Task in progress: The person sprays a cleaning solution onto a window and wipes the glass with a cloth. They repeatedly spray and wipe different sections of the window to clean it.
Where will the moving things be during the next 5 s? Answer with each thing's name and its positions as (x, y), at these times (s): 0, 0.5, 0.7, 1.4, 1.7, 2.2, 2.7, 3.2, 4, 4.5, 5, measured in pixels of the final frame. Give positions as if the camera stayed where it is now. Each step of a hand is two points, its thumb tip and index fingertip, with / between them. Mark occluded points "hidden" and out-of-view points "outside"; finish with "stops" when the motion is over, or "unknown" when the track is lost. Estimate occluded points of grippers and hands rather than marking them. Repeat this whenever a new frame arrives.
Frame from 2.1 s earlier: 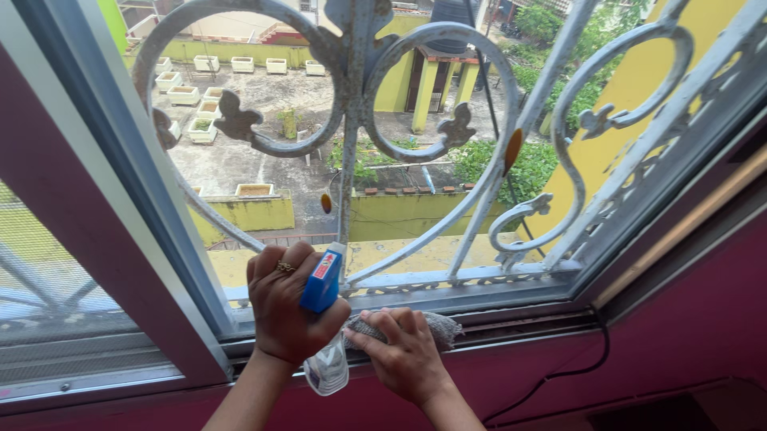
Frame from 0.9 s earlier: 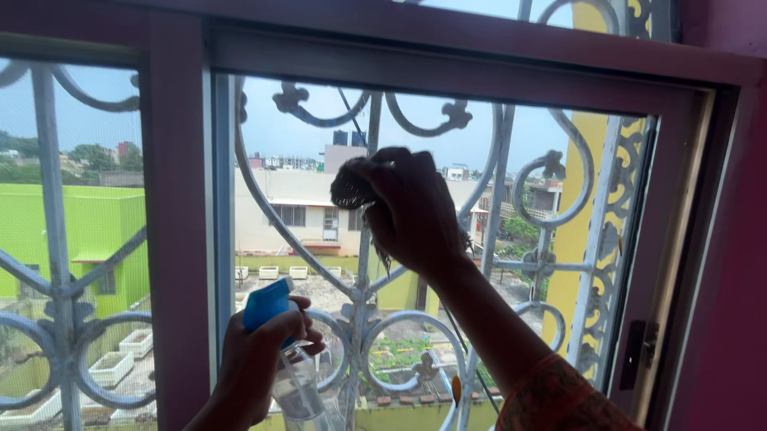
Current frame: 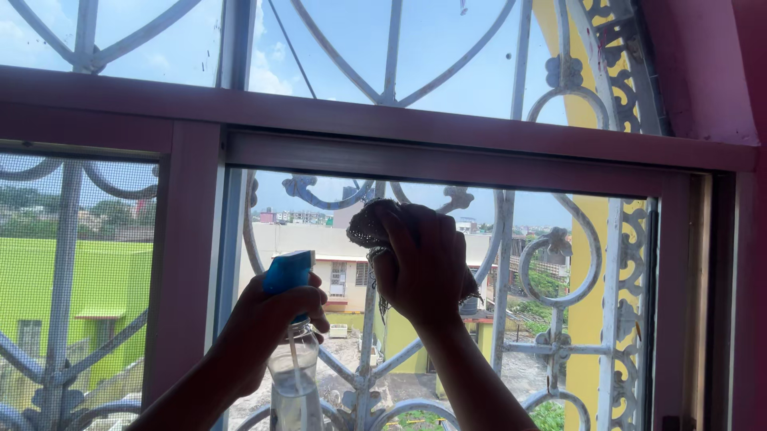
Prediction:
clear spray bottle with blue trigger head: (294, 352) (305, 300) (296, 294) (284, 307) (270, 307) (269, 308) (267, 310) (268, 314) (267, 322) stops
grey cleaning cloth: (389, 230) (388, 232) (389, 233) (386, 233) (386, 234) (377, 176) (370, 234) (371, 273) (375, 263) (372, 262) (385, 200)
left hand: (318, 301)/(317, 291) (325, 238)/(323, 233) (324, 235)/(314, 236) (310, 253)/(300, 252) (290, 250)/(292, 252) (289, 259)/(297, 253) (289, 263)/(296, 249) (289, 263)/(292, 256) (292, 268)/(296, 258) stops
right hand: (386, 249)/(384, 208) (385, 251)/(385, 213) (385, 252)/(382, 215) (385, 254)/(382, 215) (384, 255)/(378, 217) (367, 191)/(345, 155) (360, 258)/(331, 226) (362, 303)/(333, 281) (365, 284)/(338, 260) (368, 278)/(343, 248) (375, 216)/(353, 181)

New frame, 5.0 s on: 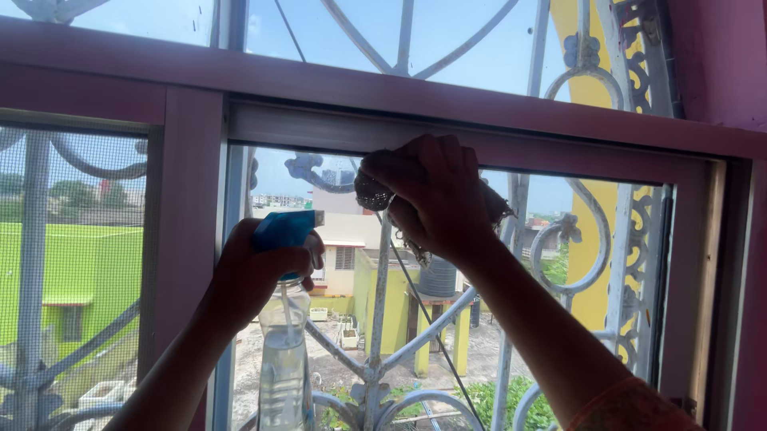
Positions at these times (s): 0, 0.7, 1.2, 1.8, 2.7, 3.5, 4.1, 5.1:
clear spray bottle with blue trigger head: (284, 318) (273, 322) (279, 326) (284, 323) (285, 330) (286, 334) (287, 331) (287, 338)
grey cleaning cloth: (405, 186) (409, 196) (388, 248) (395, 178) (390, 228) (382, 255) (403, 207) (399, 227)
left hand: (306, 261)/(312, 248) (291, 264)/(287, 254) (299, 267)/(299, 244) (305, 270)/(311, 257) (305, 271)/(302, 253) (308, 274)/(303, 260) (307, 274)/(305, 259) (312, 275)/(315, 257)
right hand: (393, 203)/(372, 165) (392, 223)/(370, 203) (374, 267)/(349, 245) (386, 198)/(366, 157) (352, 263)/(352, 226) (338, 293)/(351, 279) (366, 232)/(382, 219) (359, 252)/(376, 241)

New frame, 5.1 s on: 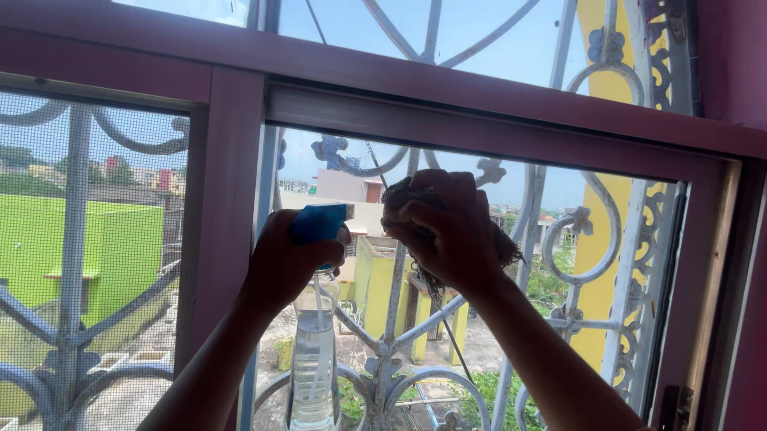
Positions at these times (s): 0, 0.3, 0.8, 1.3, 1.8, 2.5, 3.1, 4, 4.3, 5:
clear spray bottle with blue trigger head: (315, 309) (316, 315) (316, 312) (316, 318) (315, 316) (317, 317) (318, 324) (317, 347) stops
grey cleaning cloth: (425, 210) (414, 248) (418, 226) (406, 282) (422, 245) (428, 256) (418, 306) (415, 309) (420, 271) (411, 331)
left hand: (340, 251)/(342, 235) (337, 254)/(328, 234) (333, 261)/(337, 241) (335, 262)/(331, 243) (335, 263)/(332, 244) (334, 262)/(340, 244) (336, 266)/(338, 246) (333, 294)/(338, 268) stops
right hand: (387, 232)/(403, 222) (371, 272)/(386, 261) (377, 251)/(391, 238) (362, 317)/(373, 302) (376, 272)/(393, 258) (385, 278)/(402, 272) (383, 343)/(388, 331) (375, 333)/(379, 320) (383, 293)/(390, 289) (378, 366)/(382, 359)

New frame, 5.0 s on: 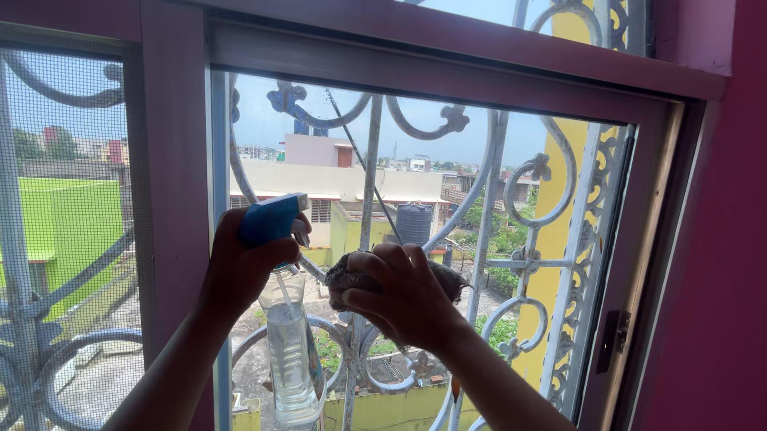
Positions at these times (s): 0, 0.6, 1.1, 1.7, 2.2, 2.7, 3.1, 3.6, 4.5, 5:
grey cleaning cloth: (378, 279) (380, 260) (404, 198) (379, 309) (391, 209) (397, 282) (390, 169) (398, 263) (388, 279) (381, 219)
left hand: (297, 250)/(297, 222) (297, 254)/(295, 232) stops
right hand: (347, 313)/(350, 306) (342, 296)/(349, 268) (372, 220)/(369, 208) (355, 338)/(338, 333) (365, 231)/(364, 214) (394, 311)/(363, 301) (390, 213)/(369, 156) (401, 298)/(362, 283) (387, 302)/(345, 290) (384, 252)/(349, 213)

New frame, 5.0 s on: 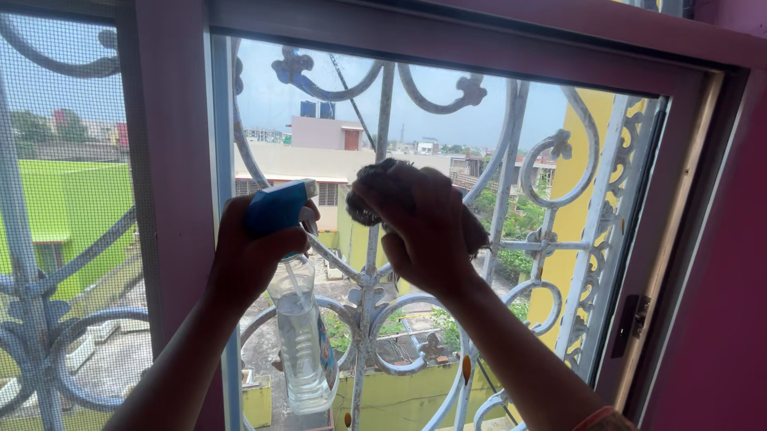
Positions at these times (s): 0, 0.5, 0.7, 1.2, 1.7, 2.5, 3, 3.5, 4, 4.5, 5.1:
clear spray bottle with blue trigger head: (295, 291) (294, 292) (294, 291) (293, 329) (294, 333) (298, 338) (297, 357) (294, 364) stops
grey cleaning cloth: (393, 198) (397, 264) (392, 176) (375, 283) (390, 219) (390, 229) (383, 264) (389, 292) (378, 246) (381, 276) (391, 232)
left hand: (305, 239)/(306, 212) (306, 238)/(309, 210) (306, 240)/(307, 208) (307, 279)/(305, 243) (310, 282)/(301, 245) (314, 289)/(310, 257) (317, 313)/(318, 293) (318, 319)/(318, 306) (315, 318)/(310, 305) (313, 305)/(302, 295) (313, 309)/(306, 290)
right hand: (396, 231)/(360, 191) (395, 280)/(356, 278) (395, 200)/(357, 169) (363, 313)/(330, 291) (387, 238)/(353, 220) (391, 249)/(351, 246) (373, 302)/(341, 269) (384, 311)/(341, 304) (375, 282)/(338, 243) (373, 314)/(341, 275) (391, 257)/(360, 236)

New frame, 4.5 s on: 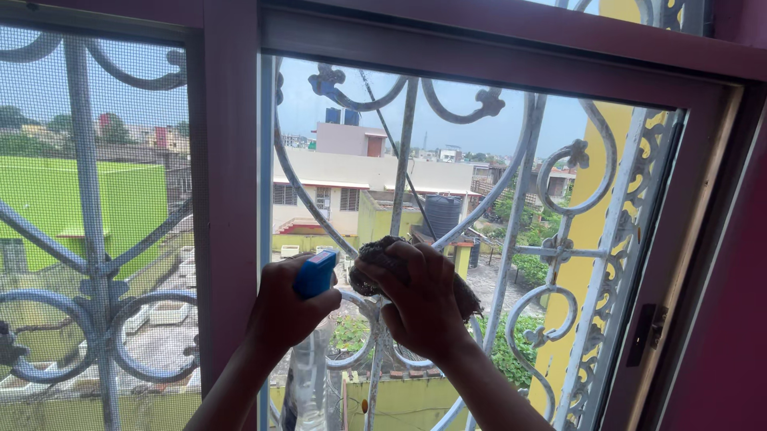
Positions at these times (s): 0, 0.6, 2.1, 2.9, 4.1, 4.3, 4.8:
clear spray bottle with blue trigger head: (312, 340) (316, 344) (317, 349) (316, 350) (317, 355) stops
grey cleaning cloth: (398, 269) (409, 229) (392, 328) (379, 275) (376, 251) (377, 284) (380, 341)
left hand: (335, 293)/(326, 284) (335, 297)/(329, 280) (330, 309)/(327, 288) (326, 314)/(325, 294) (327, 321)/(327, 297) (327, 323)/(324, 303) (328, 325)/(323, 311)
right hand: (390, 305)/(361, 267) (407, 252)/(380, 231) (384, 352)/(375, 326) (375, 297)/(369, 267) (372, 271)/(363, 245) (368, 304)/(358, 280) (371, 360)/(358, 341)

